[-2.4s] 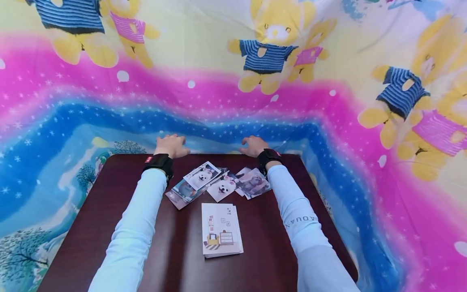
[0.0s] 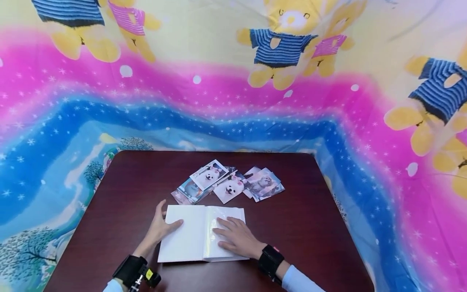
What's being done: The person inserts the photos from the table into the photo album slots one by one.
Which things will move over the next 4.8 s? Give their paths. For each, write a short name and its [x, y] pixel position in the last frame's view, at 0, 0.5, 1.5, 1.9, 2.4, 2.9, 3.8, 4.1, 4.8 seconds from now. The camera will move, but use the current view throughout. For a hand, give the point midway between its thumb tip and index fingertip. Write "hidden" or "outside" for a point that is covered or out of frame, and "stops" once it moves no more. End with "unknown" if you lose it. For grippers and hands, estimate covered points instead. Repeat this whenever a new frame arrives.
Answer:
white-bordered puppy photo: [209, 174] [209, 174] [209, 174] [209, 175] [206, 177] [205, 176] [217, 192] [223, 191] [224, 182]
left hand: [173, 212] [178, 223] [198, 181] [197, 181] [195, 184] [191, 182] [201, 201] [207, 210] [222, 225]
right hand: [215, 238] [217, 238] [219, 238] [218, 239] [219, 239] [219, 238] [227, 193] [231, 190] [231, 184]

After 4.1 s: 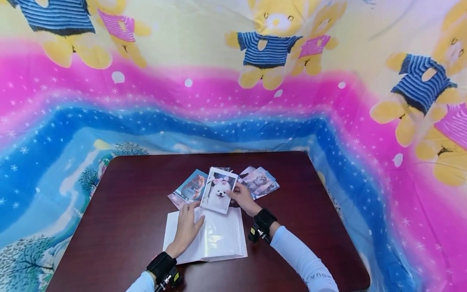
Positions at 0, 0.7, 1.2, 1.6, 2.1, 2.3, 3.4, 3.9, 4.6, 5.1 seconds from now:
white-bordered puppy photo: [219, 191] [220, 183] [222, 189] [221, 191] [220, 193] [221, 194] [218, 231] [211, 225] hidden hidden
left hand: [203, 211] [219, 225] [219, 225] [219, 224] [218, 223] [219, 223] [209, 246] [197, 227] [172, 229] [183, 228]
right hand: [227, 190] [227, 184] [230, 189] [230, 190] [228, 193] [228, 193] [219, 209] [214, 202] [216, 226] [223, 218]

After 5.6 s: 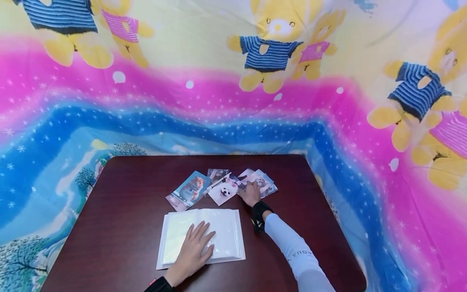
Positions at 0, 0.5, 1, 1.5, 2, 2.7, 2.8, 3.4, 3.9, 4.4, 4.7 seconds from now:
white puppy close-up photo: [224, 189] [225, 187] [233, 188] [226, 228] [219, 218] [221, 184] [220, 185] [220, 193] [219, 193] [217, 194] [217, 201]
left hand: [213, 239] [213, 241] [213, 230] [214, 224] [207, 215] [215, 223] [214, 224] [215, 224] [215, 224] [217, 228] [218, 239]
right hand: [243, 186] [242, 183] [249, 177] [236, 206] [230, 213] [229, 184] [227, 185] [230, 193] [230, 193] [225, 182] [223, 185]

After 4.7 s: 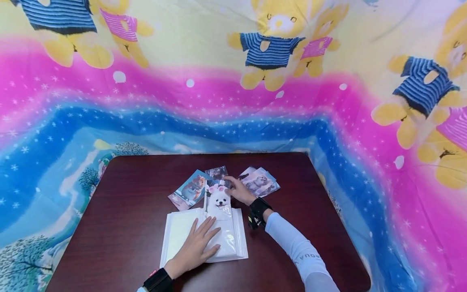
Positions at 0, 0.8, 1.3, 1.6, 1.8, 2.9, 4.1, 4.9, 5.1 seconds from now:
white puppy close-up photo: [219, 200] [218, 227] [219, 229] hidden hidden hidden hidden hidden hidden
teal hamster photo: [193, 187] [193, 187] [193, 187] [193, 187] [193, 187] [193, 187] [194, 187] [201, 186] [209, 196]
left hand: [220, 238] [219, 246] [218, 243] [194, 211] [180, 204] [175, 216] [183, 188] [189, 193] [197, 204]
right hand: [224, 184] [220, 207] [220, 207] [206, 215] [192, 239] [213, 230] [229, 229] [226, 196] [221, 196]

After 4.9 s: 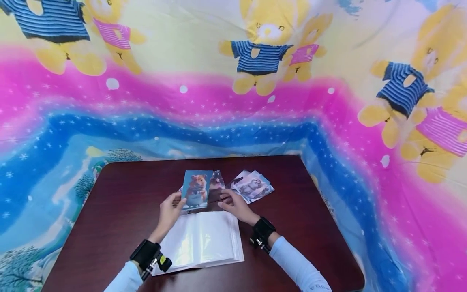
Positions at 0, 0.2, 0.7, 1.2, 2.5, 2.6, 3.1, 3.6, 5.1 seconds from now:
teal hamster photo: [196, 190] [203, 199] [206, 220] [219, 191] [215, 195] [214, 195] [212, 198] [212, 201] [213, 233]
left hand: [184, 197] [192, 208] [195, 211] [205, 220] [211, 228] [211, 228] [213, 228] [216, 234] [218, 236]
right hand: [220, 199] [216, 199] [218, 217] [232, 186] [224, 187] [224, 186] [220, 184] [219, 184] [215, 210]

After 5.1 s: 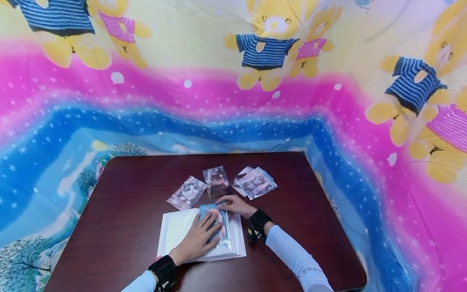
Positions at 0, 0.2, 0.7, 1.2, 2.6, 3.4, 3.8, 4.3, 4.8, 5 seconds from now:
teal hamster photo: [215, 229] [215, 229] [198, 226] hidden hidden hidden hidden hidden hidden hidden
gray and white cat photo: [187, 193] [187, 193] [187, 193] [187, 193] [190, 192] [188, 191] [188, 181] [203, 196] [211, 211] [213, 209]
left hand: [221, 231] [221, 231] [199, 199] [171, 210] [181, 196] [176, 191] [178, 186] [194, 202] [199, 203] [201, 203]
right hand: [218, 206] [218, 207] [203, 209] [201, 231] [221, 227] [221, 227] [218, 216] [215, 199] [221, 204] [224, 197]

